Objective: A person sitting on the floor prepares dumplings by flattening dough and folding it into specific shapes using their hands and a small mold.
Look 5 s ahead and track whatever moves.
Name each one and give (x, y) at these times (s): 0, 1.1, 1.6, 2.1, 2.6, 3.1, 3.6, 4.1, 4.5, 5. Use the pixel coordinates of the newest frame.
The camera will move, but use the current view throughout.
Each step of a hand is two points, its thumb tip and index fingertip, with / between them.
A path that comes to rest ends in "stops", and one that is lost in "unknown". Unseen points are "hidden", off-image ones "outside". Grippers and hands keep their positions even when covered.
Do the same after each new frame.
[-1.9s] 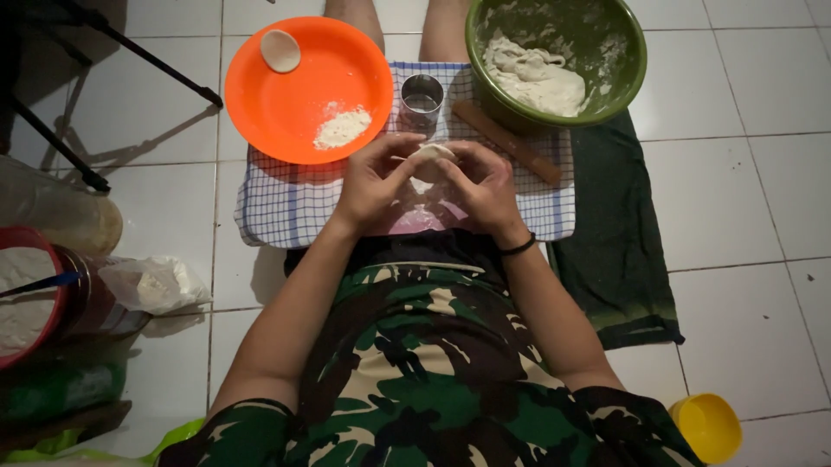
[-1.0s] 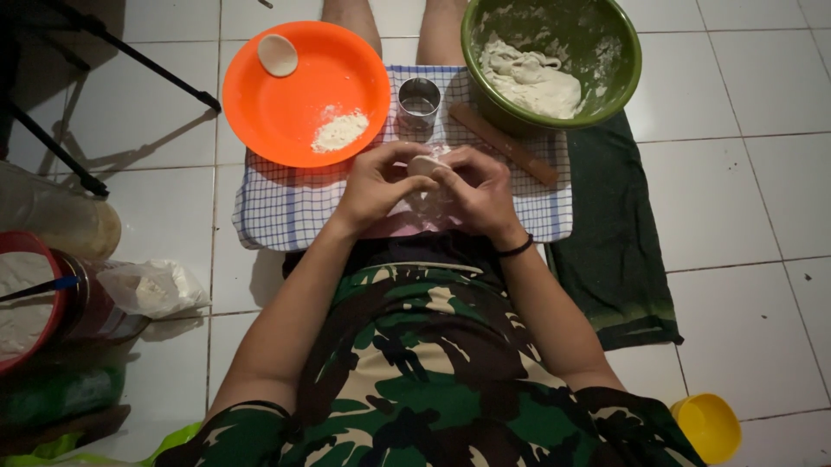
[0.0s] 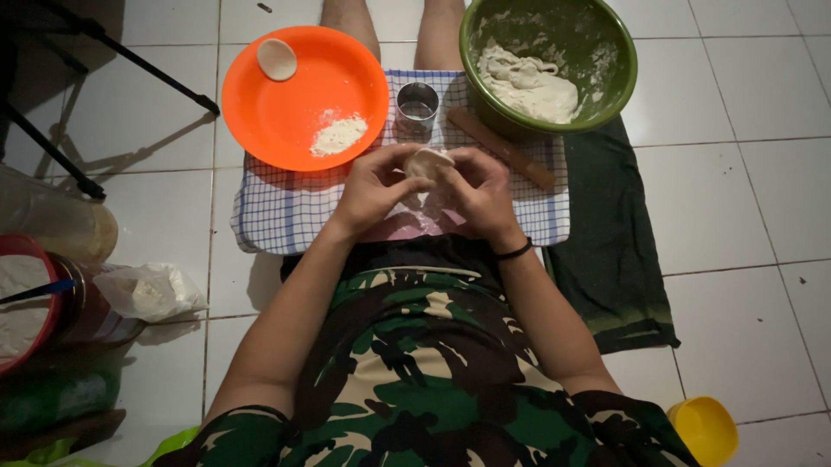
left hand: (423, 182)/(425, 149) (418, 169)/(421, 152) (416, 164)/(420, 156) (424, 180)/(425, 155) (419, 170)/(423, 160) (419, 173)/(422, 163) (427, 185)/(427, 157) (425, 183)/(429, 142) (429, 186)/(429, 138) (424, 178)/(415, 126)

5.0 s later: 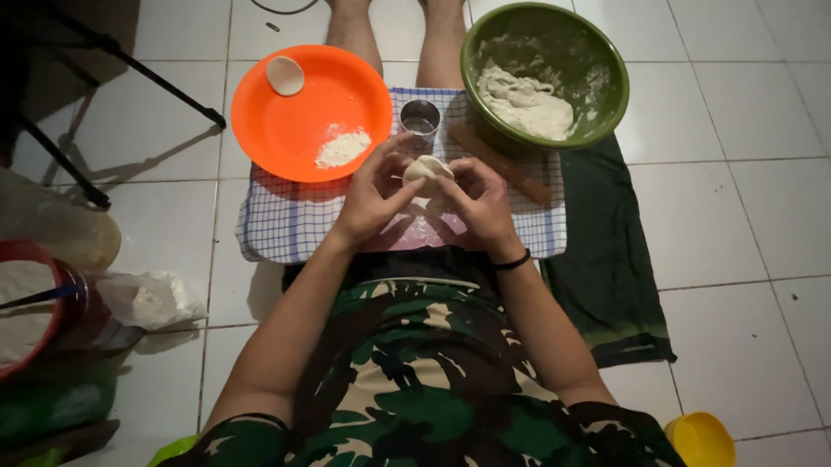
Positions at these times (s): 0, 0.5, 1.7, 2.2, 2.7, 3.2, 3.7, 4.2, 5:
left hand: (420, 187)/(411, 137) (419, 182)/(411, 129) (414, 181)/(408, 136) (418, 190)/(416, 145) (414, 184)/(415, 162) (413, 189)/(416, 184) (420, 187)/(423, 176) (418, 185)/(419, 180) (414, 182)/(415, 175)
right hand: (440, 183)/(441, 173) (435, 186)/(434, 169) (438, 183)/(436, 170) (435, 188)/(434, 181) (434, 189)/(433, 170) (432, 192)/(430, 180) (440, 181)/(438, 177) (432, 190)/(430, 183) (440, 189)/(438, 154)

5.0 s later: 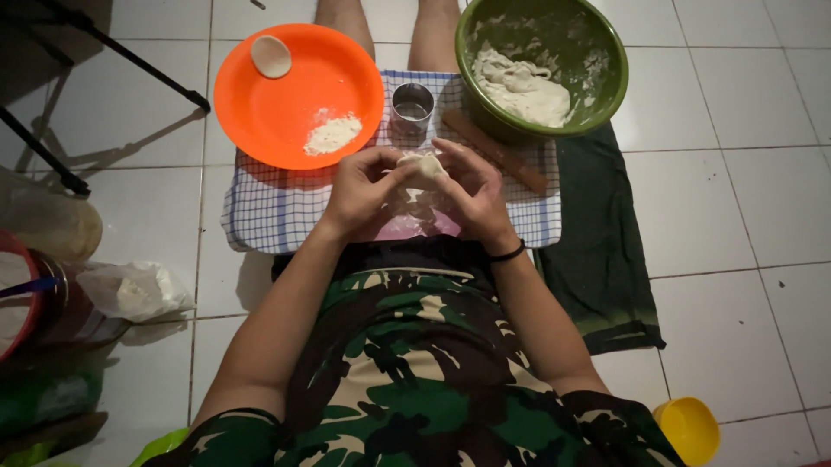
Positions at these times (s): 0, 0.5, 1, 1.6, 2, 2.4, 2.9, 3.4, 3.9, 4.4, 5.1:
left hand: (410, 171)/(410, 164) (414, 180)/(417, 172) (411, 169)/(417, 166) (417, 187)/(420, 160) (407, 170)/(409, 156) (410, 174)/(410, 169) (417, 174)/(418, 144) (414, 173)/(412, 131) (410, 169)/(408, 127) (414, 177)/(415, 137) (404, 161)/(410, 155)
right hand: (436, 179)/(435, 142) (434, 177)/(431, 170) (428, 180)/(422, 159) (435, 174)/(433, 165) (433, 172)/(428, 157) (427, 180)/(424, 175) (437, 168)/(429, 153) (429, 175)/(427, 164) (428, 178)/(425, 163) (433, 174)/(431, 168) (425, 181)/(422, 160)

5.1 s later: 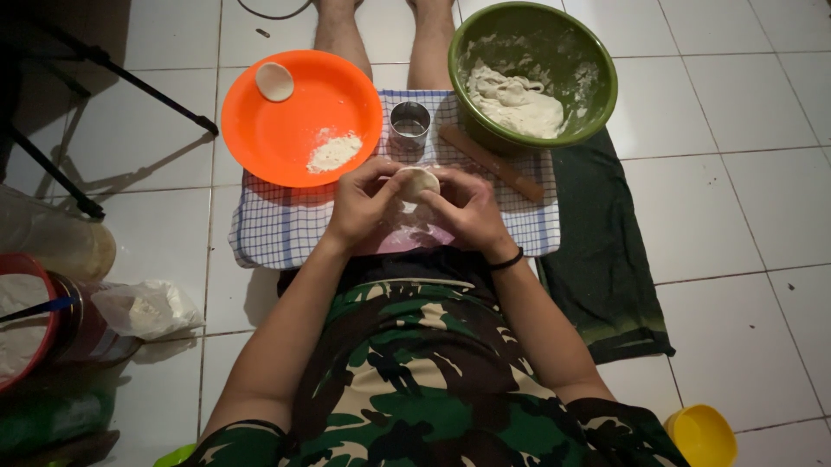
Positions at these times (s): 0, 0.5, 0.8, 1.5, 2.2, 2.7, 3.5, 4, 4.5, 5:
left hand: (403, 178)/(409, 172) (416, 197)/(419, 173) (409, 185)/(411, 170) (413, 191)/(416, 163) (407, 183)/(405, 150) (410, 188)/(407, 148) (414, 190)/(414, 153) (414, 189)/(416, 172) (409, 188)/(409, 170) (412, 189)/(416, 167)
right hand: (424, 196)/(421, 177) (435, 183)/(430, 178) (430, 189)/(423, 168) (430, 190)/(427, 178) (427, 191)/(426, 172) (425, 194)/(421, 180) (434, 183)/(430, 176) (433, 185)/(430, 175) (430, 189)/(425, 173) (428, 193)/(427, 181)

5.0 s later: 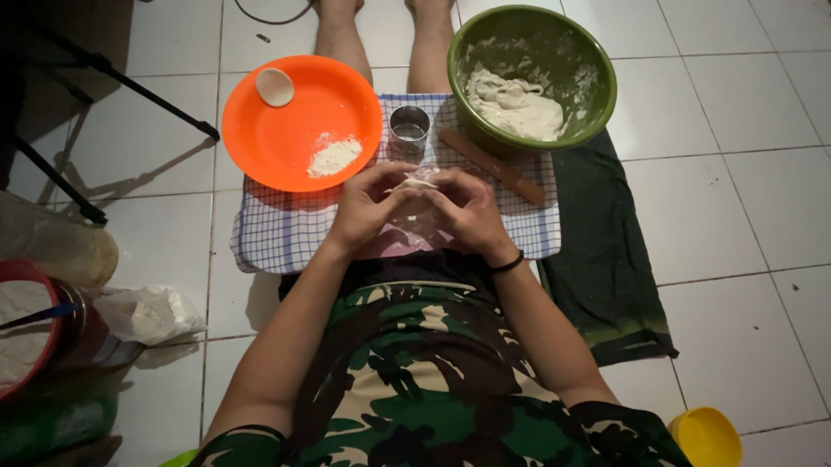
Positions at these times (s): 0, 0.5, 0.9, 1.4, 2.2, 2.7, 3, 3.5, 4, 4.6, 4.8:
left hand: (412, 193)/(415, 171) (412, 192)/(414, 161) (414, 197)/(411, 153) (407, 189)/(405, 153) (411, 197)/(412, 164) (407, 190)/(408, 179) (414, 206)/(415, 173) (408, 191)/(411, 176) (415, 203)/(414, 164) (411, 195)/(408, 159) (410, 196)/(407, 157)

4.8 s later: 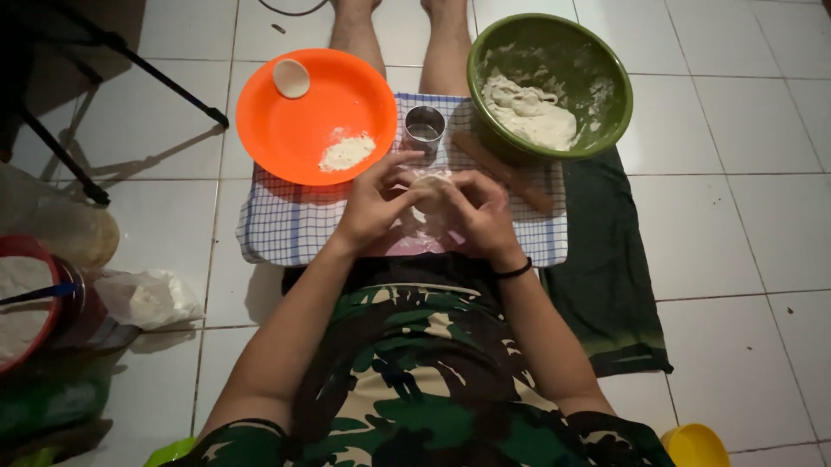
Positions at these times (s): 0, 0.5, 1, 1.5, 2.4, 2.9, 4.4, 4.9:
small round dough wrapper: (431, 189) (432, 178) (432, 190) (432, 182) (431, 178) (428, 176) (333, 154) hidden
left hand: (422, 195)/(422, 156) (419, 185)/(424, 177) (418, 185)/(424, 172) (419, 183)/(424, 177) (418, 188)/(421, 171) (414, 179)/(416, 170) (305, 147)/(301, 142) (305, 149)/(303, 144)
right hand: (444, 190)/(441, 186) (447, 185)/(442, 174) (442, 191)/(437, 185) (444, 189)/(437, 170) (453, 181)/(450, 176) (447, 185)/(445, 175) (334, 159)/(331, 145) (333, 157)/(335, 151)

